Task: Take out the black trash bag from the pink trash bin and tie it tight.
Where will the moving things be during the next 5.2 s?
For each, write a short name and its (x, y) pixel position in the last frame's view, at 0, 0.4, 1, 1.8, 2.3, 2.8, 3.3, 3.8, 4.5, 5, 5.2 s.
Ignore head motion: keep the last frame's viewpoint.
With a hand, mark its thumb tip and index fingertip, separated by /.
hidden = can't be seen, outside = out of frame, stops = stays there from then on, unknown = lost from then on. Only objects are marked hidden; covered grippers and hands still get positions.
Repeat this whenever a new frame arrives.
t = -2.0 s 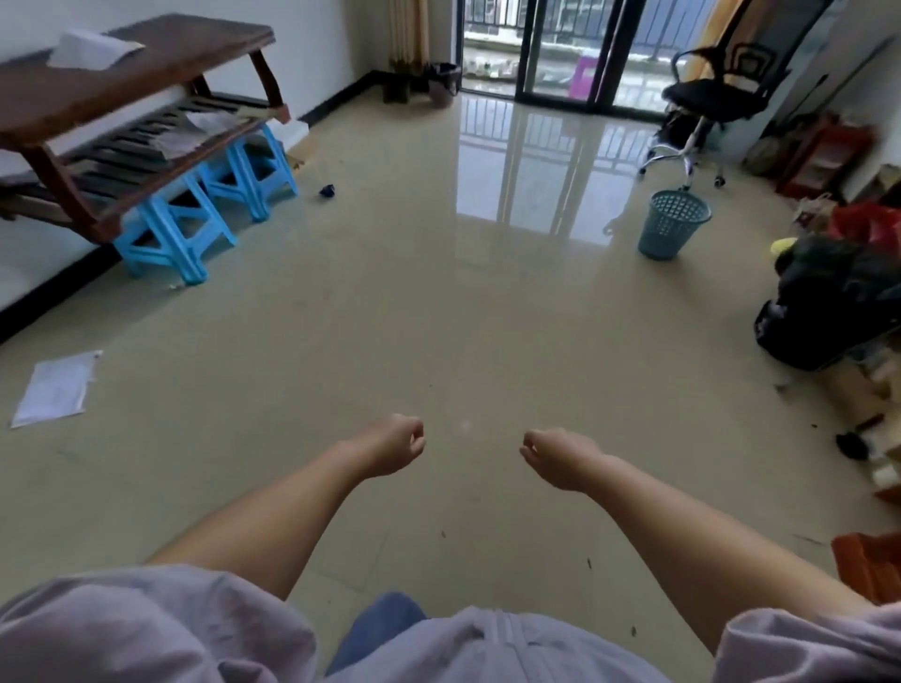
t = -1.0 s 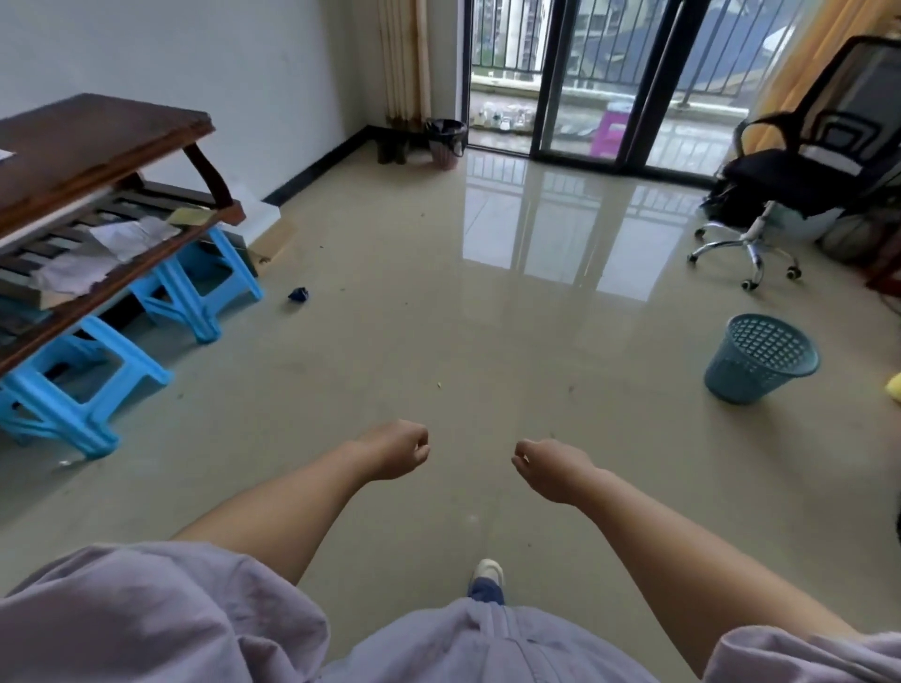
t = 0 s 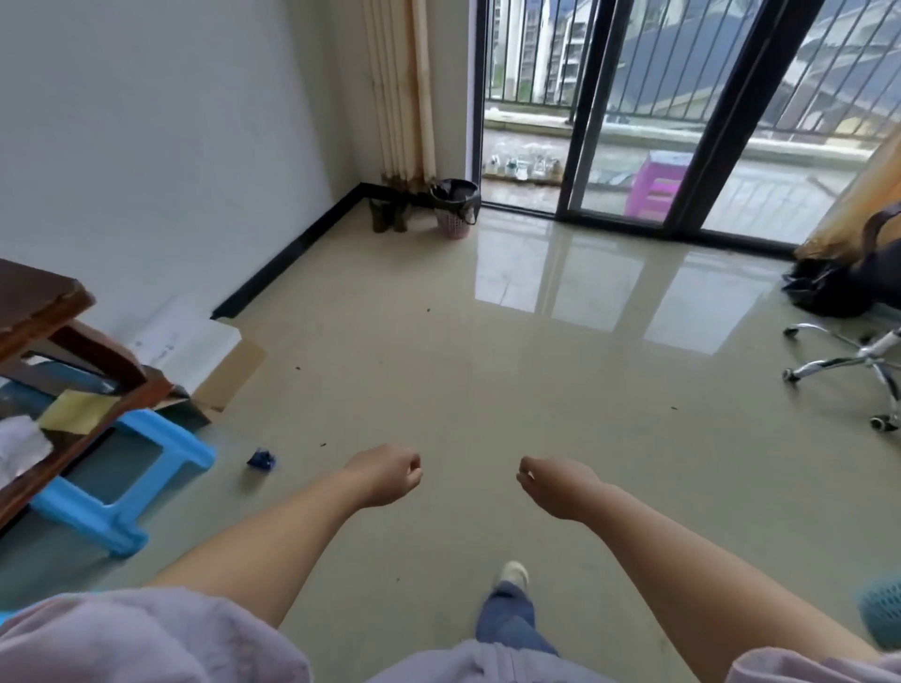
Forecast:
pink perforated trash bin: (455, 214) (455, 214) (455, 214) (455, 214) (455, 214) (453, 203) (456, 203) (461, 203) (460, 187) (458, 178) (462, 177)
left hand: (419, 467)/(414, 471) (446, 303)/(444, 313) (430, 191)/(428, 200) (445, 127)/(443, 135) (433, 140)/(432, 146) (438, 195)/(434, 200) (435, 194)/(436, 204) (447, 201)/(446, 208) (452, 201)/(453, 203) (455, 198)/(456, 198) (449, 194)/(451, 192)
right hand: (519, 468)/(527, 471) (525, 300)/(531, 307) (481, 194)/(488, 204) (482, 129)/(487, 137) (466, 142)/(469, 151) (467, 195)/(472, 201) (468, 203)/(470, 207) (487, 198)/(485, 205) (481, 208)/(480, 219) (492, 208)/(491, 205) (495, 198)/(492, 192)

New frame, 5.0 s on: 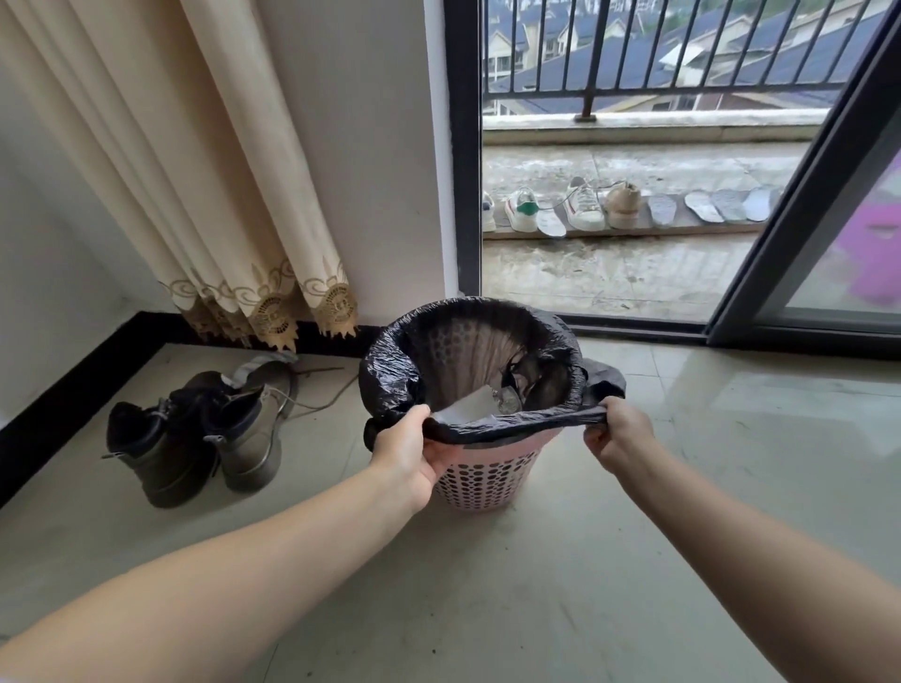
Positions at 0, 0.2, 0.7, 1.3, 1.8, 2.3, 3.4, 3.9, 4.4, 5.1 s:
pink perforated trash bin: (474, 420) (517, 441) (517, 441) (517, 441) (517, 441) (517, 441) (517, 441) (517, 441) (493, 448) (386, 354)
black trash bag: (479, 377) (486, 368) (460, 372) (496, 385) (485, 427) (490, 432) (482, 439) (490, 453) (498, 431) (594, 337)
left hand: (435, 413)/(440, 418) (405, 396)/(415, 387) (471, 380)/(507, 364) (452, 379)/(471, 360) (470, 376)/(494, 370) (385, 402)/(397, 391) (487, 383)/(496, 384) (466, 401)/(482, 394) (412, 360)/(392, 343) (372, 400)/(365, 403)
right hand: (596, 411)/(602, 407) (618, 380)/(609, 362) (476, 393)/(472, 381) (523, 370)/(503, 367) (495, 412)/(488, 410) (528, 403)/(513, 409) (476, 447)/(459, 377) (488, 408)/(480, 385) (515, 360)/(505, 340) (633, 232)/(635, 216)

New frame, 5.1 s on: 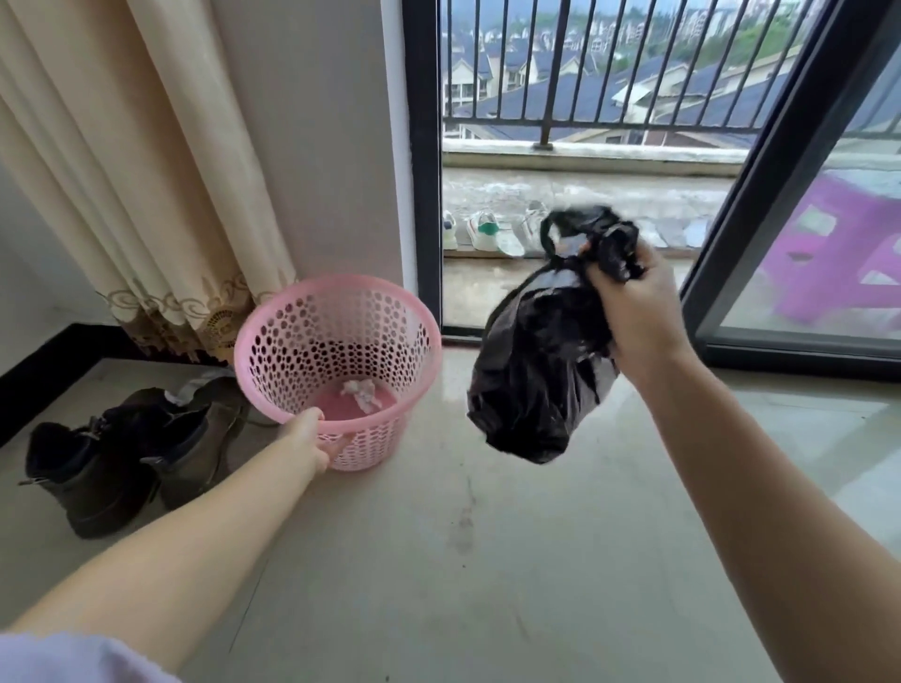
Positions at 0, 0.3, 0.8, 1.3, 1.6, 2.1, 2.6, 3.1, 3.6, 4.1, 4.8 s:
pink perforated trash bin: (341, 369) (363, 379) stops
black trash bag: (545, 352) (514, 491) (492, 522) (492, 518) (486, 519) (475, 527) (451, 500) (464, 497) (500, 472) (505, 490) (491, 465)
left hand: (327, 416)/(321, 419) (345, 397)/(335, 409) (518, 447)/(500, 428) (450, 391)/(455, 403) (447, 380)/(446, 392) (483, 526)/(498, 456) (491, 383)/(472, 392) (400, 459)/(391, 435) (407, 374)/(418, 379) (448, 382)/(404, 395) (410, 288)/(422, 289)
right hand: (576, 254)/(577, 239) (523, 397)/(514, 385) (487, 404)/(476, 417) (511, 405)/(517, 415) (563, 369)/(565, 383) (515, 389)/(521, 401) (528, 354)/(523, 372) (612, 337)/(592, 342) (603, 309)/(597, 306) (496, 404)/(511, 406) (569, 267)/(540, 280)

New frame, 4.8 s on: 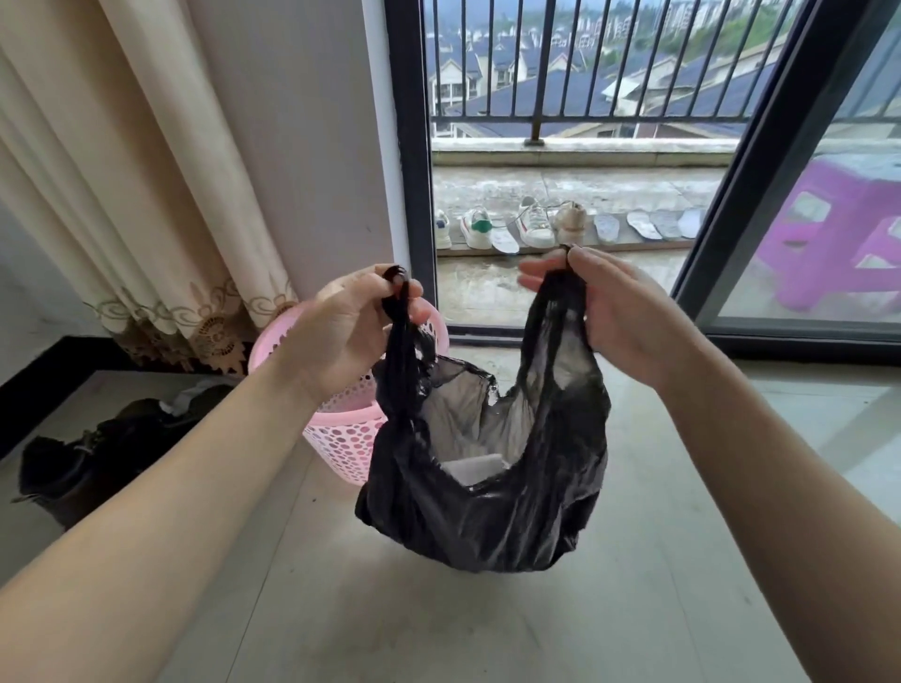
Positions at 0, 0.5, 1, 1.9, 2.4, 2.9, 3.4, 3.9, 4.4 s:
black trash bag: (489, 465) (491, 492) (484, 493) (486, 513) (483, 524) (479, 528) (476, 531) (474, 536) (465, 550)
left hand: (400, 286)/(411, 286) (465, 366)/(512, 339) (479, 344)/(473, 343) (476, 395)/(489, 397) (397, 482)/(395, 486) (313, 488)/(327, 497) (476, 434)/(491, 385) (493, 430)/(502, 459) (487, 466)/(464, 482)
right hand: (561, 259)/(532, 273) (476, 348)/(497, 392) (487, 346)/(470, 387) (479, 385)/(476, 373) (574, 406)/(570, 428) (605, 459)/(595, 468) (464, 448)/(462, 450) (497, 445)/(486, 455) (495, 468)/(502, 481)

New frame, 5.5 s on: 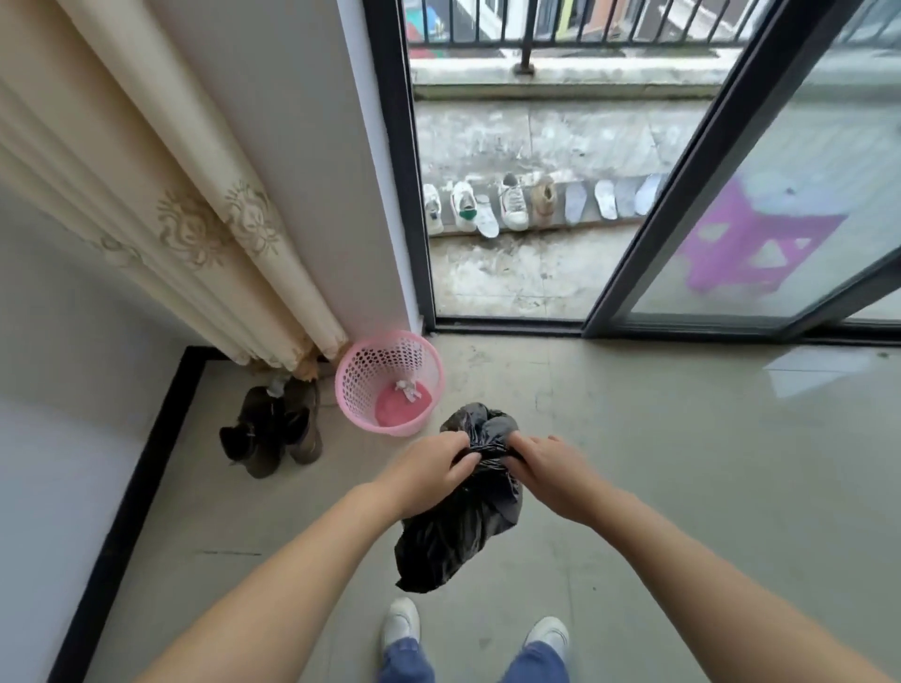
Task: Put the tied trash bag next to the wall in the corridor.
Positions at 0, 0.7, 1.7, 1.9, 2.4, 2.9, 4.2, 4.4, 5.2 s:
black trash bag: (459, 504) outside hidden hidden hidden hidden hidden hidden hidden
left hand: (478, 452)/(457, 464) outside unknown
right hand: (501, 449)/(510, 445) outside unknown

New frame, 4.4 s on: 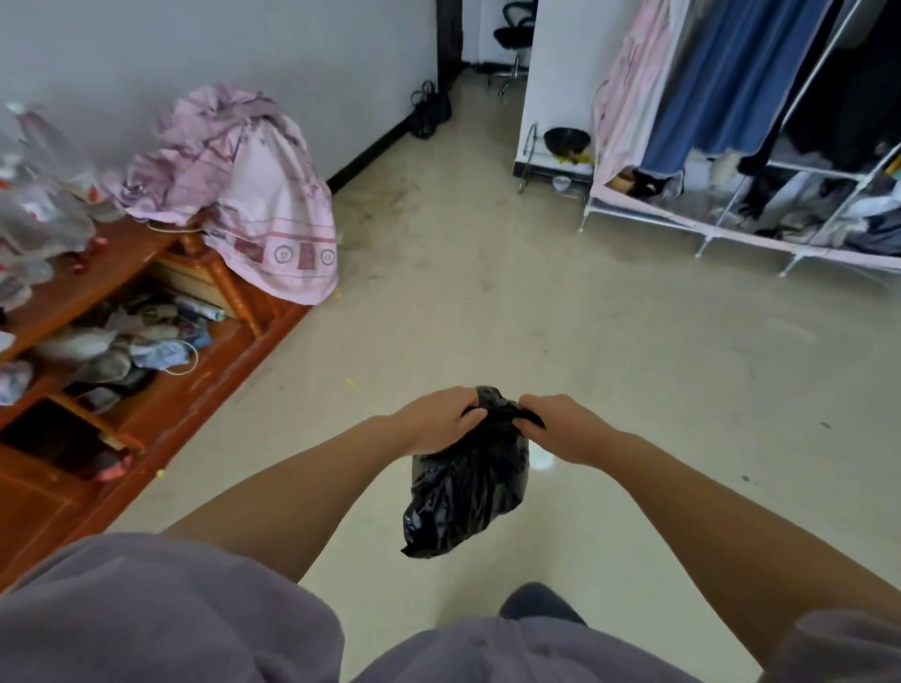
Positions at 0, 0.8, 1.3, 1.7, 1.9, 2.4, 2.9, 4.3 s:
black trash bag: (467, 479) (449, 195) (411, 126) (437, 85) (436, 76) (431, 48) (445, 37) (406, 91)
left hand: (485, 407)/(468, 418) (445, 164)/(438, 167) (423, 102)/(419, 105) (435, 68)/(431, 67) (435, 60)/(431, 61) (435, 37)/(432, 41) (442, 27)/(440, 30) (382, 72)/(384, 73)
right hand: (516, 417)/(528, 426) (463, 162)/(470, 164) (438, 103)/(444, 105) (448, 68)/(451, 72) (447, 58)/(450, 63) (446, 34)/(448, 37) (450, 22)/(452, 28) (405, 90)/(408, 91)

